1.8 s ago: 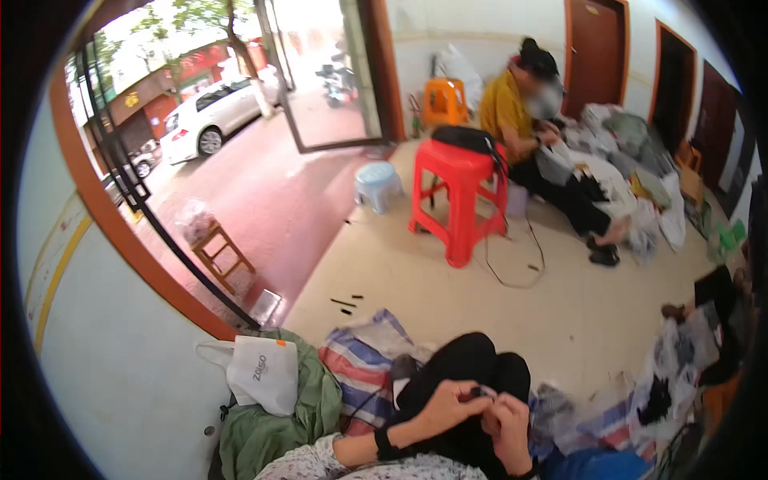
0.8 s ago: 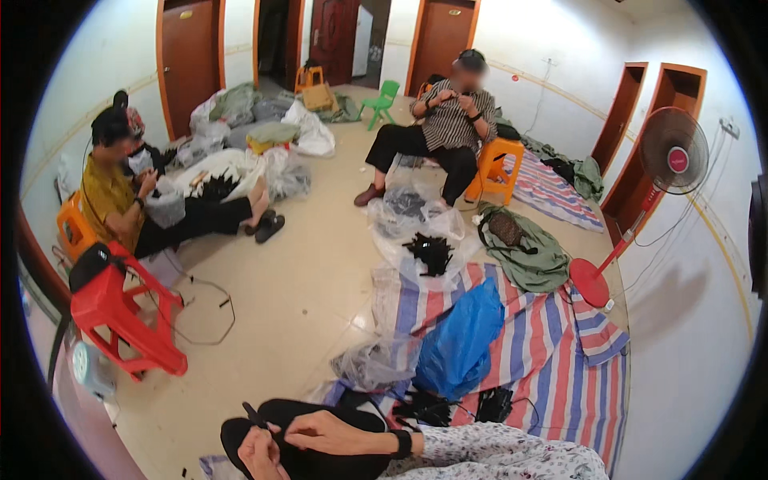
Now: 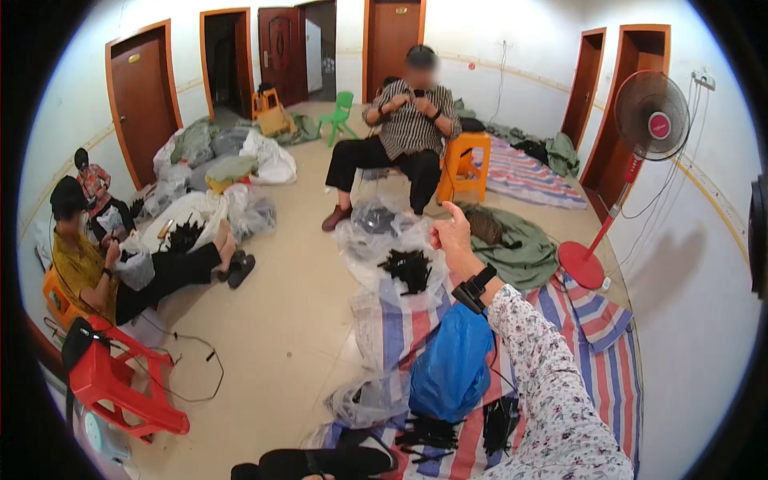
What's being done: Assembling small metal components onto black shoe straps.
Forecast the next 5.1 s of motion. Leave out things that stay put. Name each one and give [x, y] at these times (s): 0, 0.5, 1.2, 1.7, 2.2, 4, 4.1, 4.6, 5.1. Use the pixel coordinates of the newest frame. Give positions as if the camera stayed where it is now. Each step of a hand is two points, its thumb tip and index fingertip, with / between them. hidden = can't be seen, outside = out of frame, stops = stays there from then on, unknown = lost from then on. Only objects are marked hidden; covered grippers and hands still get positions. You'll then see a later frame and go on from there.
black shoe strap with metal buckle: [289, 474] [313, 468] [314, 467] [312, 467] [308, 473] outside outside outside outside
left hand: outside outside [319, 478]/outside [316, 476]/[329, 477] outside outside outside outside outside
right hand: [435, 225]/[443, 204] [394, 369]/[388, 366] [386, 423]/[382, 425] [381, 432]/[378, 425] [339, 454]/[335, 454] outside outside outside outside

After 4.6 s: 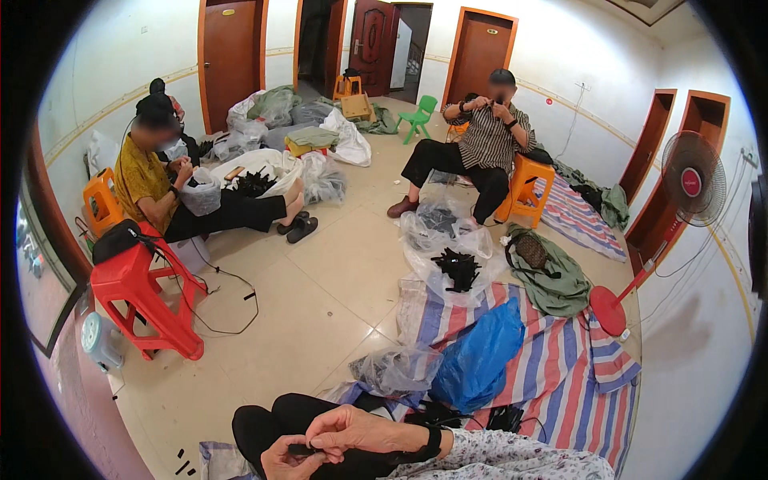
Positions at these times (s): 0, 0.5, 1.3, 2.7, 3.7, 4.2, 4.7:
black shoe strap with metal buckle: [301, 449] [310, 450] [315, 444] [325, 449] [353, 451] [342, 464] [327, 470]
left hand: [321, 451]/[314, 441] [332, 449]/[316, 438] [335, 450]/[317, 435] [345, 449]/[334, 438] [342, 450]/[345, 440] [341, 463]/[344, 454] [320, 468]/[320, 461]
right hand: [316, 438]/[311, 442] [326, 436]/[325, 440] [328, 431]/[331, 431] [340, 439]/[342, 433] [357, 451]/[361, 454] [347, 460]/[354, 464] [334, 466]/[345, 474]

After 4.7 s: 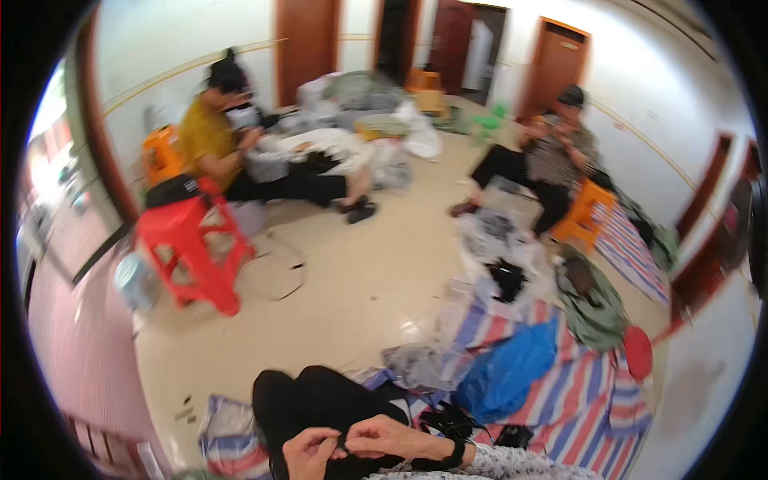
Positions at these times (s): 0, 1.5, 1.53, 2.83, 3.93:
black shoe strap with metal buckle: [340, 444] [300, 422] [301, 421] [311, 436] [338, 388]
left hand: [334, 441]/[337, 434] [287, 425]/[280, 414] [287, 425]/[281, 414] [313, 429]/[319, 424] [313, 373]/[339, 383]
right hand: [348, 442]/[355, 453] [318, 416]/[329, 429] [320, 416]/[330, 429] [328, 433]/[327, 440] [360, 399]/[354, 403]

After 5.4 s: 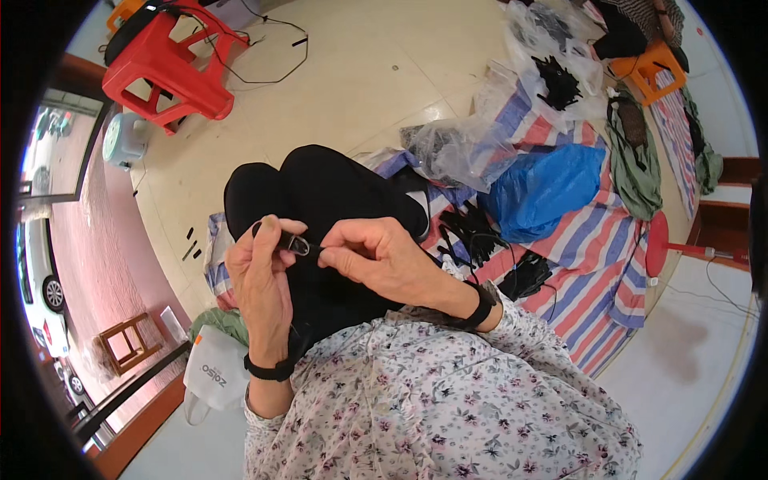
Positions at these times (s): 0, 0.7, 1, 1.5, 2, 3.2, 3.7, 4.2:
black shoe strap: hidden hidden hidden hidden hidden [439, 251] [337, 187] [338, 182]
left hand: [270, 218]/[294, 222] [327, 179]/[344, 192] [320, 181]/[335, 192] [307, 180]/[319, 185] [321, 185]/[335, 194] [435, 259]/[441, 246] [336, 196]/[357, 213] [336, 192]/[359, 210]
right hand: [328, 256]/[332, 263] [492, 259]/[492, 261] [490, 270]/[491, 267] [510, 282]/[518, 282] [520, 287]/[516, 293] [474, 225]/[460, 233] [450, 154]/[450, 146] [420, 163]/[423, 154]

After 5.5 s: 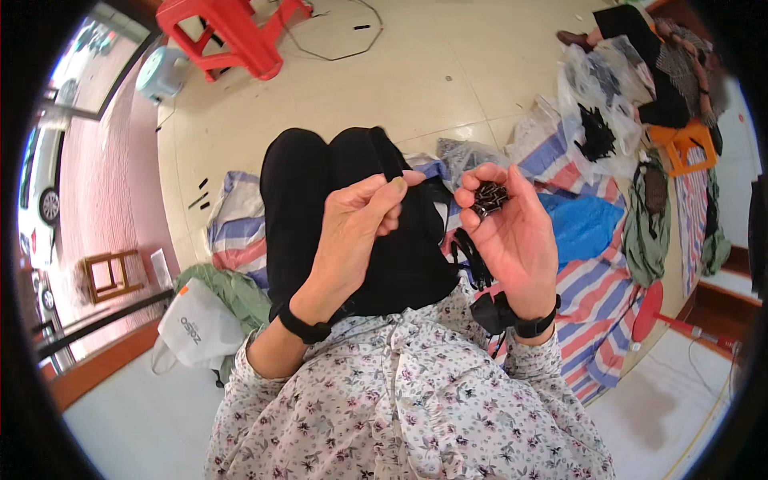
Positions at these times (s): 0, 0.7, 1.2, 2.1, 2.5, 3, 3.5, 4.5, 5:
black shoe strap: [389, 162] [415, 226] [400, 217] [430, 220] [432, 210] [439, 230] [470, 199] stops
handful of small metal buckles: [488, 198] [506, 218] hidden hidden [411, 235] [400, 209] hidden hidden hidden
left hand: [400, 184]/[411, 199] [381, 199]/[399, 209] [379, 193]/[392, 199] [416, 197]/[436, 207] [413, 195]/[443, 201] [379, 168]/[424, 165] [410, 205]/[418, 188] [409, 202]/[403, 188] [404, 209]/[411, 201]
right hand: [519, 170]/[486, 175] [519, 200]/[501, 196] [497, 178]/[493, 169] [464, 199]/[448, 190] [460, 162]/[442, 174] [415, 223]/[407, 199] [433, 197]/[425, 195] [434, 190]/[424, 189] [439, 194]/[430, 201]

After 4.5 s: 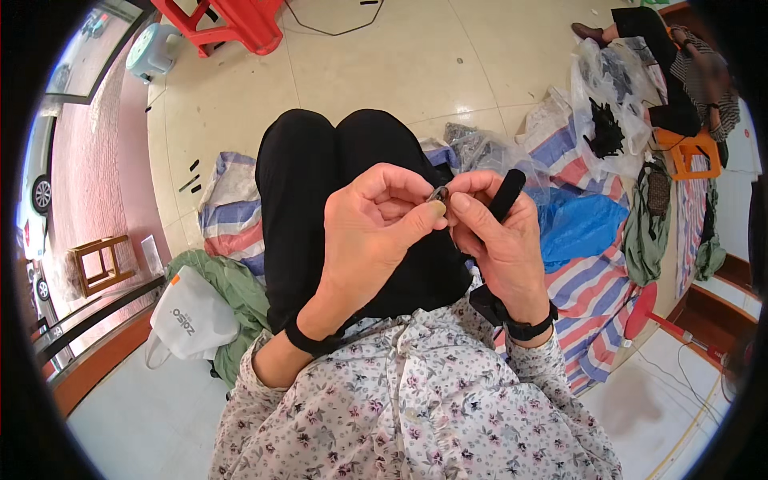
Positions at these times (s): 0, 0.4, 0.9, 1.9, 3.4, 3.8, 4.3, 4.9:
black shoe strap: [500, 204] [502, 206] [510, 211] [487, 216] [448, 181] [457, 200] [465, 211] [466, 224]
small metal buckle: [438, 196] [451, 204] [451, 208] hidden hidden hidden hidden [435, 185]
left hand: [437, 205]/[429, 188] [429, 213]/[442, 207] [444, 225]/[445, 198] [434, 239]/[439, 221] [436, 185]/[434, 183] [420, 179]/[428, 178] [415, 179]/[428, 180] [429, 193]/[435, 169]
right hand: [464, 194]/[451, 190] [472, 200]/[459, 206] [468, 208]/[461, 204] [448, 223]/[450, 227] [446, 207]/[452, 183] [453, 220]/[459, 185] [477, 222]/[472, 201] [467, 217]/[464, 213]

